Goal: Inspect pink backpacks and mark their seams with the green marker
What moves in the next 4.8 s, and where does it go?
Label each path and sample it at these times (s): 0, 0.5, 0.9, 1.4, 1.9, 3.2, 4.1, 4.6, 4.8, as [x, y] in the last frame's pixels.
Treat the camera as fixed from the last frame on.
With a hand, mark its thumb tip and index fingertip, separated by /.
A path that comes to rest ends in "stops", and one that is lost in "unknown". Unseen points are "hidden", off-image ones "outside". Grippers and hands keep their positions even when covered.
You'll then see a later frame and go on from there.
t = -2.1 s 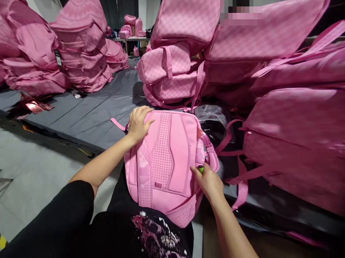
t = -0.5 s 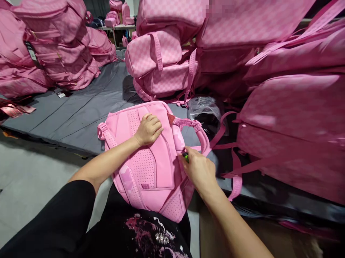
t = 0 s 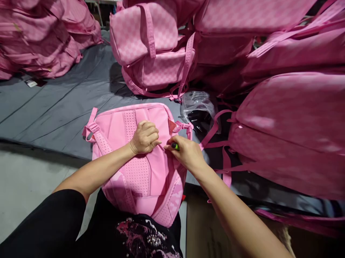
pink backpack with padded mesh back: [140, 159] [140, 156] [140, 157] [141, 160] [124, 164] [125, 152] [125, 152] [125, 154] [129, 157]
green marker: [175, 146] [161, 146] [159, 144] [161, 149] [163, 158] [170, 150] [171, 148] [167, 149] [176, 158]
left hand: [161, 142]/[156, 140] [160, 141]/[156, 140] [162, 140]/[157, 139] [137, 102]/[132, 109] [105, 121]/[101, 115] [153, 149]/[147, 146] [153, 149]/[147, 146] [152, 150]/[147, 143] [144, 148]/[139, 138]
right hand: [166, 145]/[167, 143] [163, 143]/[162, 142] [162, 141]/[160, 141] [151, 114]/[152, 116] [175, 153]/[161, 140] [160, 145]/[161, 147] [159, 144]/[161, 147] [158, 146]/[161, 146] [161, 155]/[164, 150]

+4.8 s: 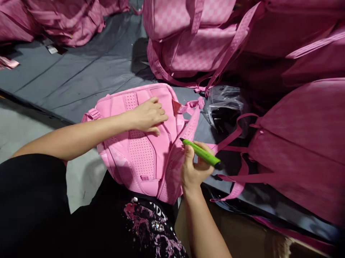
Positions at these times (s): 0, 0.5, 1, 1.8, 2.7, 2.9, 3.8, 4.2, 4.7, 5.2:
pink backpack with padded mesh back: [144, 142] [158, 174] [162, 176] [164, 171] [161, 167] [158, 166] [156, 163] [157, 164] [154, 164] [153, 164]
green marker: [201, 152] [213, 194] [167, 157] [173, 161] [176, 129] [185, 136] [171, 147] [173, 149] [168, 149] [166, 149]
left hand: [163, 135]/[159, 124] [168, 158]/[152, 148] [154, 138]/[170, 109] [160, 140]/[177, 116] [157, 141]/[177, 115] [159, 138]/[176, 115] [158, 135]/[174, 115] stops
right hand: [183, 146]/[187, 141] [183, 178]/[191, 181] [159, 158]/[157, 153] [162, 162]/[163, 153] [163, 139]/[171, 119] [172, 144]/[183, 121] [168, 149]/[161, 145] [168, 150]/[160, 145] [165, 150]/[159, 143] [164, 150]/[159, 143]

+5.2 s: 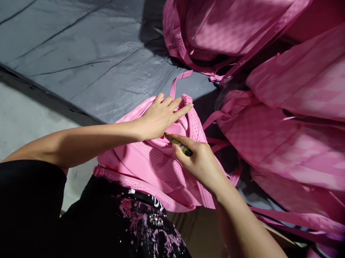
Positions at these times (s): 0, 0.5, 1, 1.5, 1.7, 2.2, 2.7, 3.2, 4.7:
pink backpack with padded mesh back: [159, 158] [159, 158] [159, 157] [159, 157] [163, 161] [169, 163] [173, 165] [175, 164] [170, 158]
green marker: [179, 145] [179, 145] [180, 145] [181, 145] [183, 149] [171, 141] [171, 141] [169, 139] [164, 139]
left hand: [169, 125]/[192, 104] [170, 125]/[192, 104] [173, 129]/[193, 103] [168, 127]/[192, 103] [154, 129]/[184, 93] [149, 127]/[175, 91] [145, 120]/[175, 95] stops
right hand: [177, 146]/[170, 136] [175, 146]/[171, 138] [177, 145]/[171, 138] [178, 146]/[171, 138] [177, 147]/[171, 137] [167, 140]/[162, 130] [168, 140]/[162, 130] [163, 137]/[157, 128] [162, 137]/[156, 128]

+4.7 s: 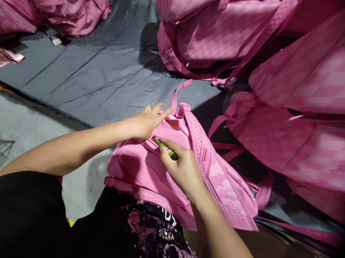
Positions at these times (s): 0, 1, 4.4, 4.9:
pink backpack with padded mesh back: [175, 168] [162, 166] [173, 175] [173, 175]
green marker: [166, 149] [214, 125] hidden hidden
clear plastic bag of black cards: hidden hidden [267, 99] [237, 96]
left hand: [146, 131]/[172, 108] [148, 130]/[172, 109] [304, 85]/[307, 60] [215, 86]/[213, 85]
right hand: [162, 147]/[157, 139] [210, 131]/[204, 122] unknown

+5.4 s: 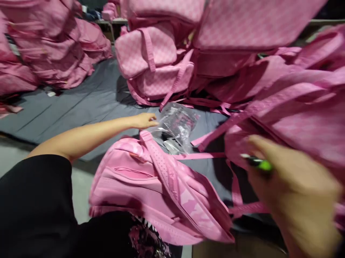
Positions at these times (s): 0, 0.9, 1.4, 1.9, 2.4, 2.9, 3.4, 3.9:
pink backpack with padded mesh back: [156, 192] [156, 190] [162, 192] [161, 185] [160, 188] [161, 187] [161, 187] [153, 187]
green marker: [259, 163] [193, 172] [171, 146] [177, 146] [190, 147] [153, 169] [130, 175] [108, 168]
small black card: hidden hidden hidden hidden [173, 144] [133, 163] hidden hidden
left hand: [159, 127]/[159, 123] [135, 155]/[133, 157] [132, 170]/[142, 164] [126, 172]/[138, 165] [122, 176]/[126, 169] [113, 177]/[111, 164] [115, 179]/[99, 160] [111, 176]/[96, 158]
right hand: [229, 159]/[225, 143] [188, 174]/[182, 161] [168, 149]/[170, 147] [172, 151]/[172, 154] [167, 145]/[176, 150] [145, 171]/[143, 170] [133, 175]/[135, 179] [103, 175]/[115, 172]

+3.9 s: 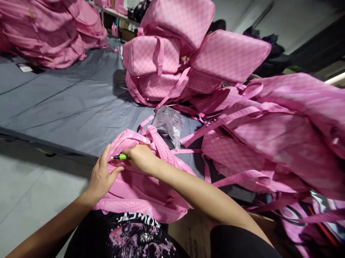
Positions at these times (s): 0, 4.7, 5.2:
pink backpack with padded mesh back: [143, 179] hidden outside
green marker: [121, 157] hidden [70, 82]
stack of pink patterned backpacks with hang tags: [46, 32] hidden [62, 17]
left hand: [121, 165]/[109, 146] [75, 92]/[74, 91] [64, 83]/[52, 72]

